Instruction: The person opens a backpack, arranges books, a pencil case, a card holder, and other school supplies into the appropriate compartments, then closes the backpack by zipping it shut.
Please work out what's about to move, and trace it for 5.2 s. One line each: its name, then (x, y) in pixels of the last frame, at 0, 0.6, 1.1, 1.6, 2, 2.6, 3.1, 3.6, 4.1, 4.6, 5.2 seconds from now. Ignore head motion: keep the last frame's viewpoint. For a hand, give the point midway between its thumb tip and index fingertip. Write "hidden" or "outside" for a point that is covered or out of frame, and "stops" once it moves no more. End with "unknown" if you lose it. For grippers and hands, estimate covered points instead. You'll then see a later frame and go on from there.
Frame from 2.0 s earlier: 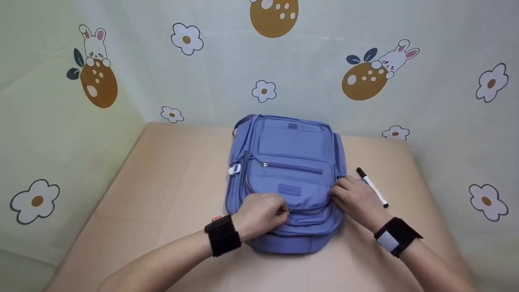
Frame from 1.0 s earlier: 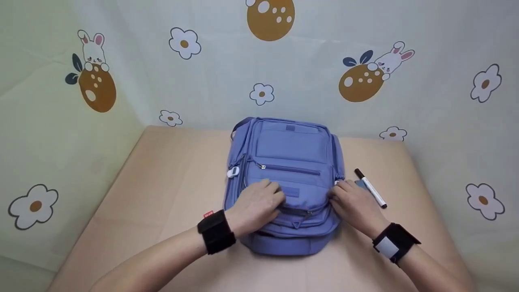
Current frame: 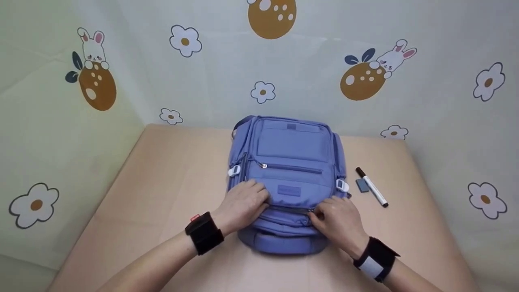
left hand: (265, 204) (265, 204) (276, 208) (295, 207) (293, 208) (294, 209) (294, 211) (296, 208) (300, 193) (300, 180) (250, 154)
right hand: (311, 218) (332, 211) (335, 207) (335, 206) (336, 203) (338, 180) (338, 171) (335, 182) (330, 179) (318, 167) (320, 160)

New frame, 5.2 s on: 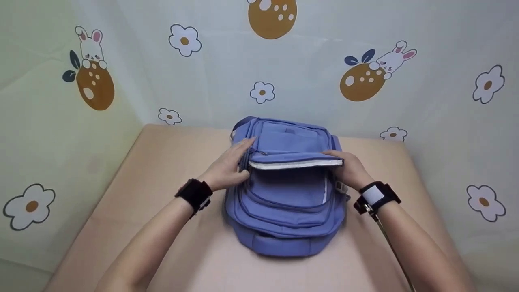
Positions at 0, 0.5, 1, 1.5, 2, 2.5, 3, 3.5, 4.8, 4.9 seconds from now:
white marker with black cap: (377, 191) (377, 191) (377, 191) (377, 191) (377, 191) (373, 186) (355, 170) (318, 170) stops
left hand: (250, 154) (261, 150) (257, 147) stops
right hand: (319, 161) (319, 155) (322, 155) (326, 154) (362, 175) (371, 193) (356, 180) (323, 180) (331, 169) (337, 168)

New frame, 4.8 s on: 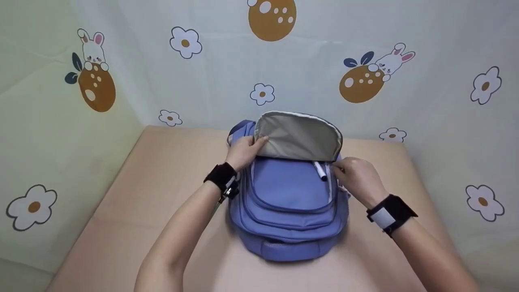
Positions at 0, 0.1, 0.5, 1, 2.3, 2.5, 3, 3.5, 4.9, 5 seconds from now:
small blue eraser: (361, 188) (361, 188) (361, 188) (360, 186) (353, 162) (326, 163) (291, 165) (291, 165) hidden hidden
left hand: (258, 146) (257, 146) (257, 147) (257, 147) (257, 147) (258, 147) (258, 148) (258, 148) (260, 159) (259, 161)
right hand: (330, 170) (337, 169) (359, 174) (361, 190) (349, 164) (324, 166) (292, 169) (291, 170) (338, 163) (337, 167)

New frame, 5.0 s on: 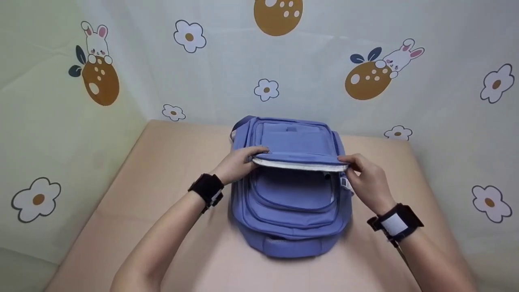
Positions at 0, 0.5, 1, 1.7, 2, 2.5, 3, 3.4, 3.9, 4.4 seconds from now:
left hand: (262, 158) (258, 166) (255, 165) (256, 167) (252, 164) (252, 160) (261, 159) (328, 190) stops
right hand: (341, 166) (339, 188) (338, 191) (327, 191) (327, 181) (322, 161) (327, 160) (336, 164) (337, 170) (337, 170)

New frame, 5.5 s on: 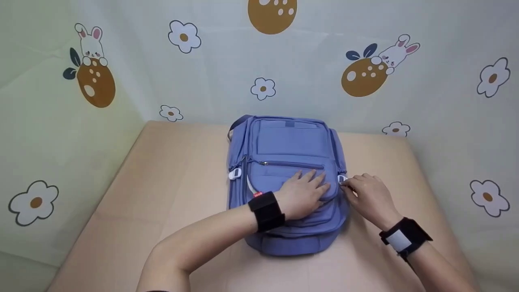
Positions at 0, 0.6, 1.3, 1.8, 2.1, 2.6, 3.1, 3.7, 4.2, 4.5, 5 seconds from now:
left hand: (323, 196) (299, 199) (299, 200) (295, 203) (279, 201) (269, 194) (268, 195) (268, 196) (268, 195) (270, 196) (282, 220)
right hand: (341, 190) (341, 191) (334, 212) (328, 215) (329, 216) (328, 216) (307, 219) (293, 215) (324, 203) (319, 207) (321, 207)

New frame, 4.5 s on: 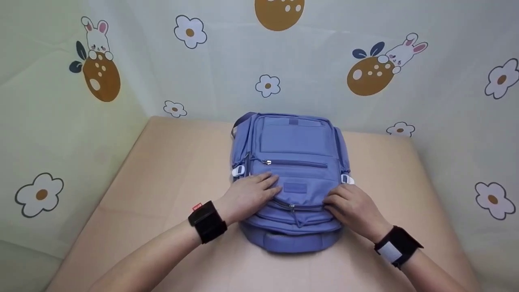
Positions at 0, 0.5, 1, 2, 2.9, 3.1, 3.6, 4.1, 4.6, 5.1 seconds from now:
left hand: (273, 193) (284, 218) (278, 209) (256, 205) (254, 200) (250, 195) (244, 183) (242, 185) (242, 185) (240, 171)
right hand: (322, 205) (324, 205) (324, 205) (320, 205) (286, 206) (286, 206) (287, 206) (273, 199) (267, 198) (267, 199)

